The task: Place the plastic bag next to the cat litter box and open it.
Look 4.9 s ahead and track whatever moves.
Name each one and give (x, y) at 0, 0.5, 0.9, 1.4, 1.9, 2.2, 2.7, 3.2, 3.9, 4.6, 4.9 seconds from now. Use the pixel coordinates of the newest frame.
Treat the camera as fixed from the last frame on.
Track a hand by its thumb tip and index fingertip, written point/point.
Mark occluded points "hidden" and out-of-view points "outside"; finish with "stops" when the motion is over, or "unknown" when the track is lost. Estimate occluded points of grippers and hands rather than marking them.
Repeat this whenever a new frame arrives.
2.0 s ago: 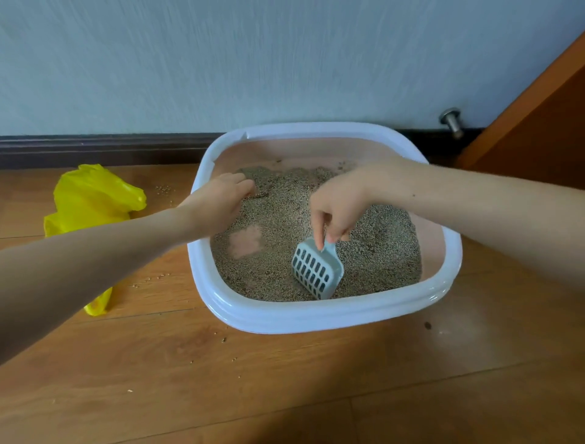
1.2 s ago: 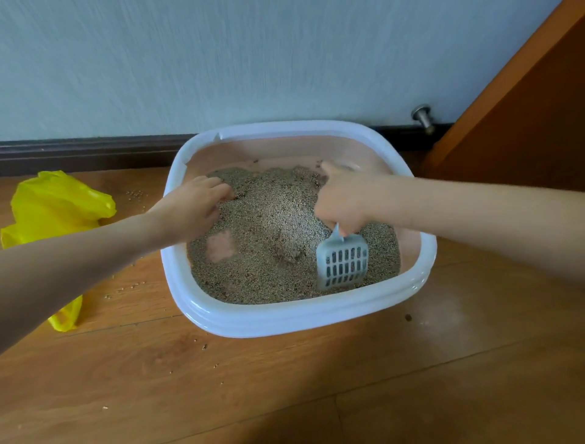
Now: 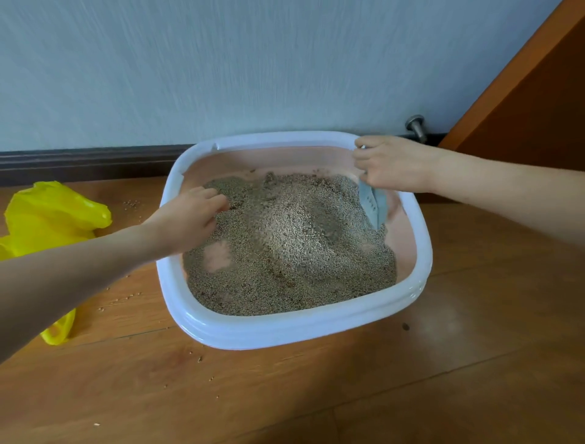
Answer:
light blue litter scoop: (372, 201) (306, 187) (325, 226) (344, 210) (342, 236) (351, 248) (360, 252) stops
yellow plastic bag: (50, 224) (50, 224) (50, 224) (50, 224) (50, 224) (50, 224) (50, 224) (50, 224) outside (241, 149) (257, 153)
left hand: (208, 214)/(223, 207) (208, 213)/(222, 208) (207, 213)/(224, 208) (211, 214)/(226, 207) (207, 218)/(224, 211) (209, 228)/(221, 223) (232, 230)/(235, 215) (29, 237)/outside outside (198, 153)/(196, 136) (202, 175)/(183, 166)
right hand: (380, 156)/(387, 174) (317, 145)/(331, 155) (309, 184)/(327, 193) (358, 191)/(377, 187) (363, 237)/(374, 239) (370, 255)/(374, 240) (288, 218)/(271, 194) (106, 197)/(66, 176) (90, 198)/(50, 166) (310, 114)/(303, 109) (305, 109)/(290, 97)

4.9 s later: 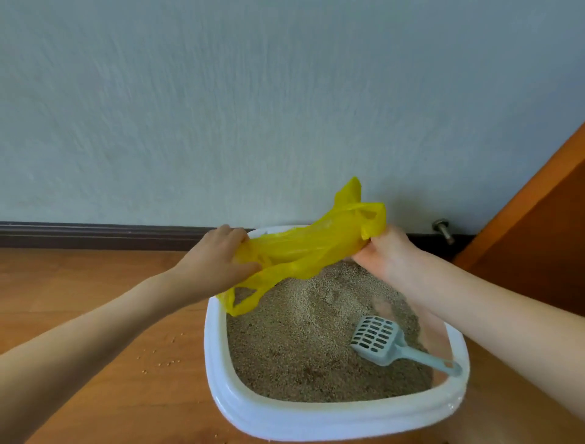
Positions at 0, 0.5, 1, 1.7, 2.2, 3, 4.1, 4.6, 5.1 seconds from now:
yellow plastic bag: (306, 247) (276, 264) (273, 279) (285, 303) (301, 245) (290, 248) (272, 288) (179, 260) (113, 283)
left hand: (264, 263)/(247, 252) (220, 220)/(236, 226) (236, 227)/(239, 233) (276, 278)/(282, 267) (270, 249)/(247, 250) (247, 241)/(245, 229) (240, 292)/(253, 257) (118, 272)/(126, 260) (55, 284)/(38, 275)
right hand: (348, 217)/(337, 208) (315, 241)/(317, 236) (298, 221)/(298, 214) (325, 248)/(306, 235) (341, 235)/(329, 227) (332, 241)/(331, 234) (336, 276)/(331, 276) (229, 224)/(222, 223) (171, 254)/(177, 246)

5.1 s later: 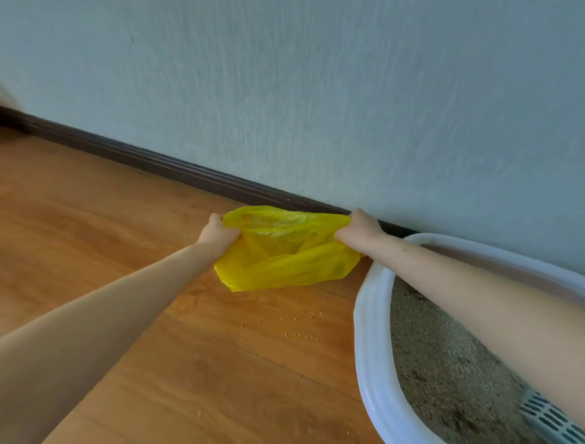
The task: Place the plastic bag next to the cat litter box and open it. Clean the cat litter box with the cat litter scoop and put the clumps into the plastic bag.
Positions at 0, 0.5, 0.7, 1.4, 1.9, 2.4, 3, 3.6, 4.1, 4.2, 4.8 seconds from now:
light blue litter scoop: (554, 419) (554, 419) (554, 419) (554, 419) (554, 419) (554, 419) (562, 426) outside (562, 312) (551, 307) (526, 307)
yellow plastic bag: (287, 248) (285, 264) (284, 271) (294, 266) (301, 275) (321, 278) stops
left hand: (239, 232)/(225, 220) (272, 275)/(272, 262) (268, 289)/(272, 251) (298, 293)/(296, 277) (294, 303)/(293, 265) (365, 267)/(361, 255) (461, 350)/(454, 341) (435, 346)/(417, 344) (428, 343)/(413, 340) stops
right hand: (338, 236)/(344, 229) (299, 264)/(295, 259) (299, 285)/(301, 240) (304, 287)/(310, 270) (312, 304)/(308, 255) (392, 267)/(378, 258) outside outside (578, 310)/(578, 323) outside (565, 309)/(574, 319)

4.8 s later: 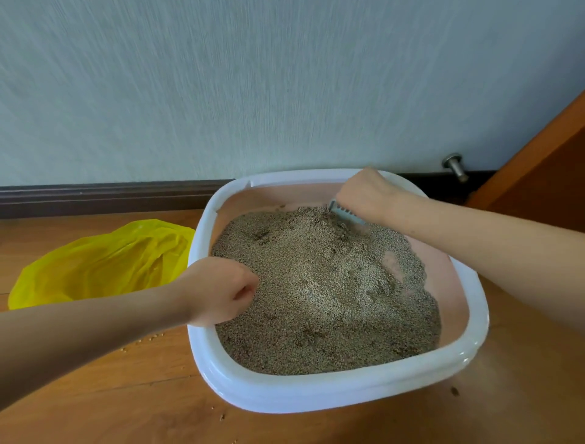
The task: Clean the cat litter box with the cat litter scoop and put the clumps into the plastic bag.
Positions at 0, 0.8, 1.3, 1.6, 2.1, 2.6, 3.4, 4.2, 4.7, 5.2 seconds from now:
light blue litter scoop: (346, 212) (323, 218) (374, 231) (354, 240) (326, 237) (344, 250) (297, 271) (291, 249) (294, 259) (288, 266)
left hand: (250, 291)/(237, 293) (248, 290)/(237, 293) (250, 289)/(236, 291) (250, 289)/(236, 293) (247, 289)/(235, 291) (248, 289)/(235, 291) (254, 291)/(239, 297) (232, 323)/(218, 331) (231, 323)/(219, 331) (232, 325)/(228, 325)
right hand: (359, 204)/(362, 210) (387, 217)/(383, 229) (393, 208)/(410, 212) (377, 220)/(399, 223) (347, 216)/(361, 227) (360, 237)/(367, 244) (318, 266)/(326, 286) (329, 251)/(333, 274) (334, 255)/(339, 278) (330, 261)/(339, 286)

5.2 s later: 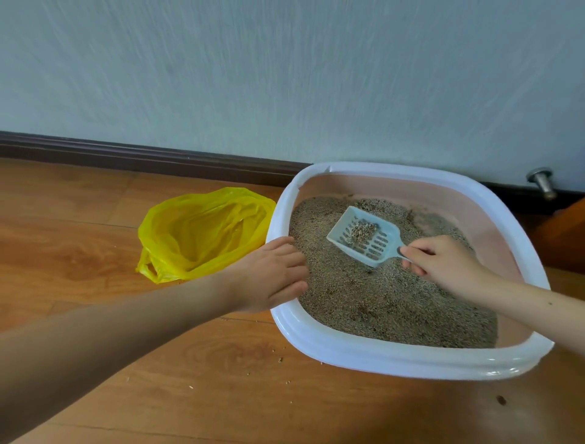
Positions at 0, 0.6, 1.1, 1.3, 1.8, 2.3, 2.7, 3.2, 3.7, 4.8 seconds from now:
light blue litter scoop: (370, 239) (360, 236) (361, 239) (358, 239) (331, 207) (227, 237) (218, 236) (237, 210) (393, 200) (398, 201)
yellow plastic bag: (206, 234) (207, 233) (212, 266) (211, 266) (226, 266) (222, 269) (222, 268) (223, 258) stops
left hand: (309, 281)/(301, 283) (217, 270)/(227, 253) (194, 221)/(172, 197) (198, 256)/(166, 249) (198, 258)/(194, 260) (198, 258)/(189, 262) (196, 259)/(187, 263) (198, 238)/(184, 225) (305, 249)/(310, 234) (292, 223)/(284, 183)
right hand: (400, 247)/(404, 271) (388, 247)/(389, 268) (389, 250)/(391, 270) (385, 250)/(387, 270) (358, 217)/(358, 239) (255, 232)/(261, 235) (282, 269)/(265, 255) (267, 216)/(283, 227) (416, 202)/(449, 208) (415, 199)/(435, 194)

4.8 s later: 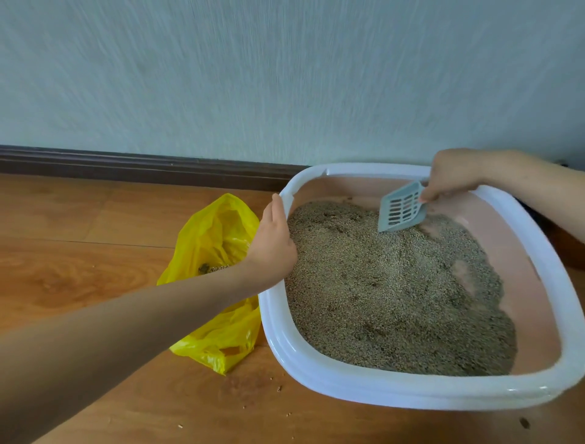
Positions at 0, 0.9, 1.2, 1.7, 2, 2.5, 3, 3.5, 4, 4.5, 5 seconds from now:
light blue litter scoop: (404, 206) (326, 225) (327, 220) (365, 240) (369, 246) (382, 252) (383, 246) (395, 239) (350, 225) (266, 223) (233, 236)
yellow plastic bag: (215, 273) (215, 273) (215, 273) (215, 273) (215, 273) (215, 273) (215, 273) (215, 273) (215, 273) (214, 287) (215, 289)
left hand: (286, 235)/(276, 191) (308, 241)/(310, 205) (311, 264)/(318, 234) (305, 295)/(315, 289) (304, 296)/(314, 287) (305, 296)/(312, 290) (305, 296)/(312, 289) (304, 296)/(311, 288) (273, 264)/(284, 246) (193, 264)/(173, 245) (179, 270)/(176, 252)
right hand: (422, 203)/(445, 198) (328, 233)/(334, 243) (344, 230)/(348, 243) (387, 257)/(384, 265) (391, 262)/(389, 270) (406, 273)/(403, 280) (412, 265)/(408, 275) (417, 261)/(411, 268) (377, 242)/(378, 256) (292, 235)/(309, 242) (263, 229)/(275, 237)

